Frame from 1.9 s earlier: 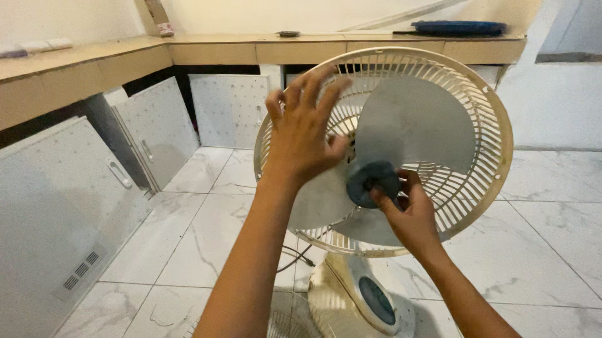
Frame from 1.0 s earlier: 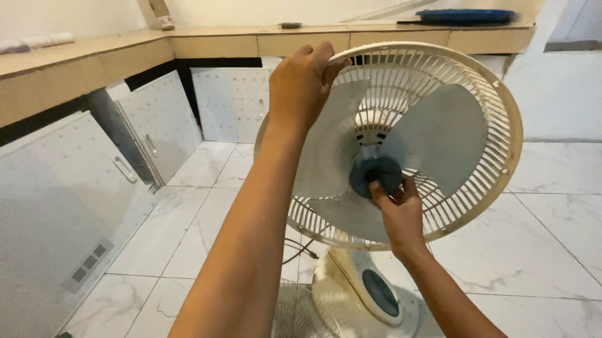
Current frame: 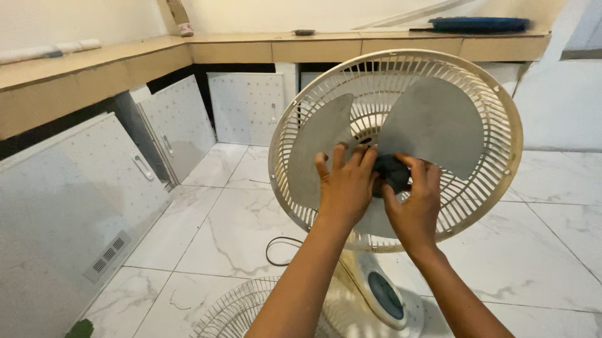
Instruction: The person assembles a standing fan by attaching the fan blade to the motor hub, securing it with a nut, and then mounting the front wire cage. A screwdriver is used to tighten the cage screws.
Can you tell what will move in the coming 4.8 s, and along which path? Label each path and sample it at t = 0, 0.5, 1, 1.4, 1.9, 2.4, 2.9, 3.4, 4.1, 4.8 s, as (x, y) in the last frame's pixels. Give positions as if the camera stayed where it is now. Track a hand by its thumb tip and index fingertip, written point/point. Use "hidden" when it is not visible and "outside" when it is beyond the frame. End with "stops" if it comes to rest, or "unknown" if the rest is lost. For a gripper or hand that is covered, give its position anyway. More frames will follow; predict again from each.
gray three-blade fan propeller: (389, 161) (393, 161) (383, 165) (384, 164) (385, 164) (386, 158) (379, 160) (379, 170) (356, 243) (356, 243)
left hand: (374, 174)/(374, 148) (373, 185)/(391, 147) (351, 208)/(369, 170) (343, 216)/(367, 172) (347, 219)/(371, 176) (347, 216)/(376, 177) (350, 222)/(375, 181) (346, 219)/(371, 177) (316, 278)/(317, 242) outside
right hand: (386, 187)/(401, 156) (383, 190)/(375, 197) (369, 210)/(375, 195) (398, 202)/(415, 177) (382, 217)/(392, 190) (379, 204)/(408, 166) (377, 217)/(395, 187) (374, 203)/(404, 163) (310, 271)/(305, 238) outside

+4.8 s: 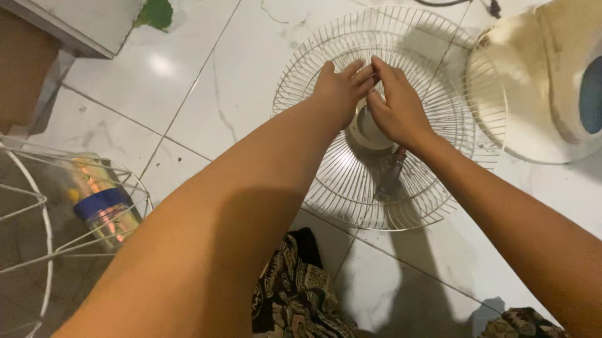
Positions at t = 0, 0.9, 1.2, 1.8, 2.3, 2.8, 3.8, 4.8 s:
small silver blade nut: hidden (385, 82) (409, 45) outside hidden hidden hidden hidden
left hand: (346, 116)/(377, 75) (369, 121)/(376, 73) (407, 51)/(405, 30) outside unknown
right hand: (371, 92)/(375, 55) (375, 87)/(378, 76) (416, 46)/(413, 41) unknown

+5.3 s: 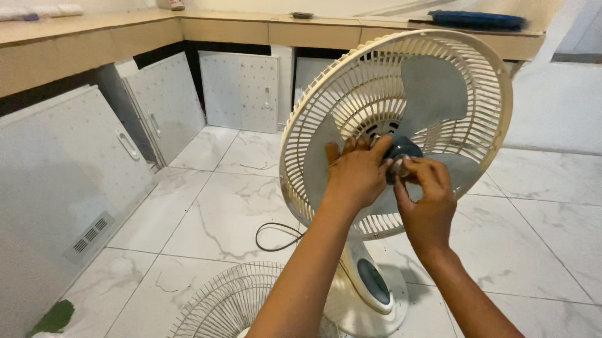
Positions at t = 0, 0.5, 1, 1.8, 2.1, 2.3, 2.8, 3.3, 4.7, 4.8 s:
right hand: (394, 177)/(404, 160) (398, 182)/(398, 160) (401, 178)/(410, 165) (393, 172)/(410, 157) (391, 172)/(411, 161) (398, 184)/(401, 164) (397, 170)/(410, 164) (402, 173)/(415, 162) (394, 173)/(408, 156) (405, 171)/(422, 161)

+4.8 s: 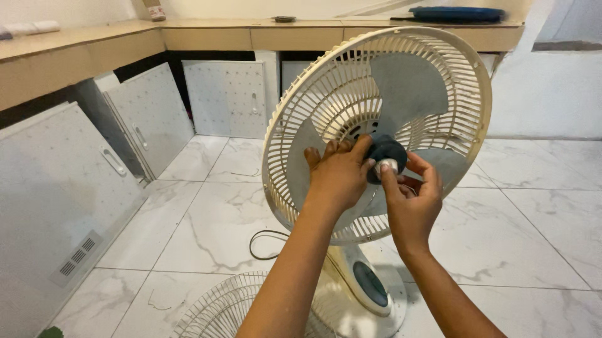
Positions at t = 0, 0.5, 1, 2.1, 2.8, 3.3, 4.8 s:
left hand: (370, 161)/(367, 140) (370, 160)/(367, 140) (369, 161)/(367, 140) (385, 169)/(368, 139) (374, 164)/(369, 139) stops
right hand: (388, 169)/(404, 157) (381, 166)/(393, 159) (378, 174)/(387, 155) (405, 155)/(386, 180) (385, 180)/(388, 157) (379, 173)/(395, 165) (380, 175)/(393, 157)

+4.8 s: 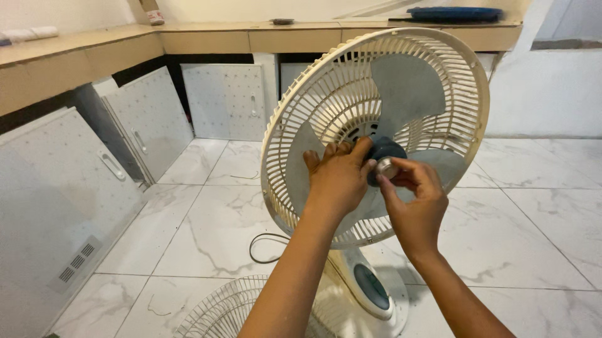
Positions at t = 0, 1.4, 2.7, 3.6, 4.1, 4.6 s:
right hand: (380, 177)/(392, 159) (405, 188)/(413, 156) (412, 177)/(431, 149) (399, 186)/(408, 151) (376, 179)/(399, 150) (374, 178)/(400, 153)

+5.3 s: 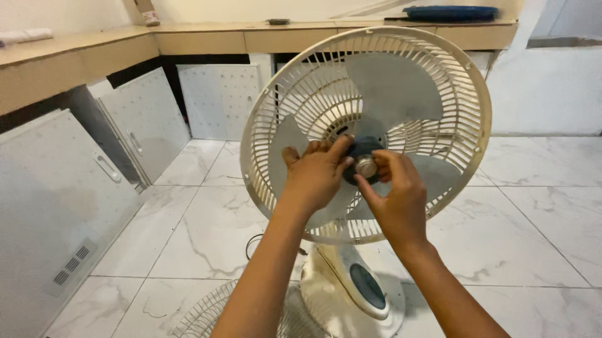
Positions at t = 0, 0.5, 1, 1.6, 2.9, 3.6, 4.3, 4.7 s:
gray three-blade fan propeller: (367, 146) (360, 148) (305, 265) stops
white wire front fan cage: (216, 315) (216, 315) (216, 315) (216, 315) outside outside outside outside
screwdriver with red and clear handle: hidden hidden outside outside outside (276, 308) outside outside
left hand: (347, 162)/(348, 142) (337, 165)/(338, 148) (333, 184)/(333, 143) outside/(243, 313) outside (259, 309)/(270, 299) (205, 292)/(171, 295) (202, 292)/(172, 281)
right hand: (357, 178)/(375, 154) (353, 182)/(359, 167) (337, 190)/(342, 147) outside/(235, 319) outside (261, 279)/(259, 268) outside outside

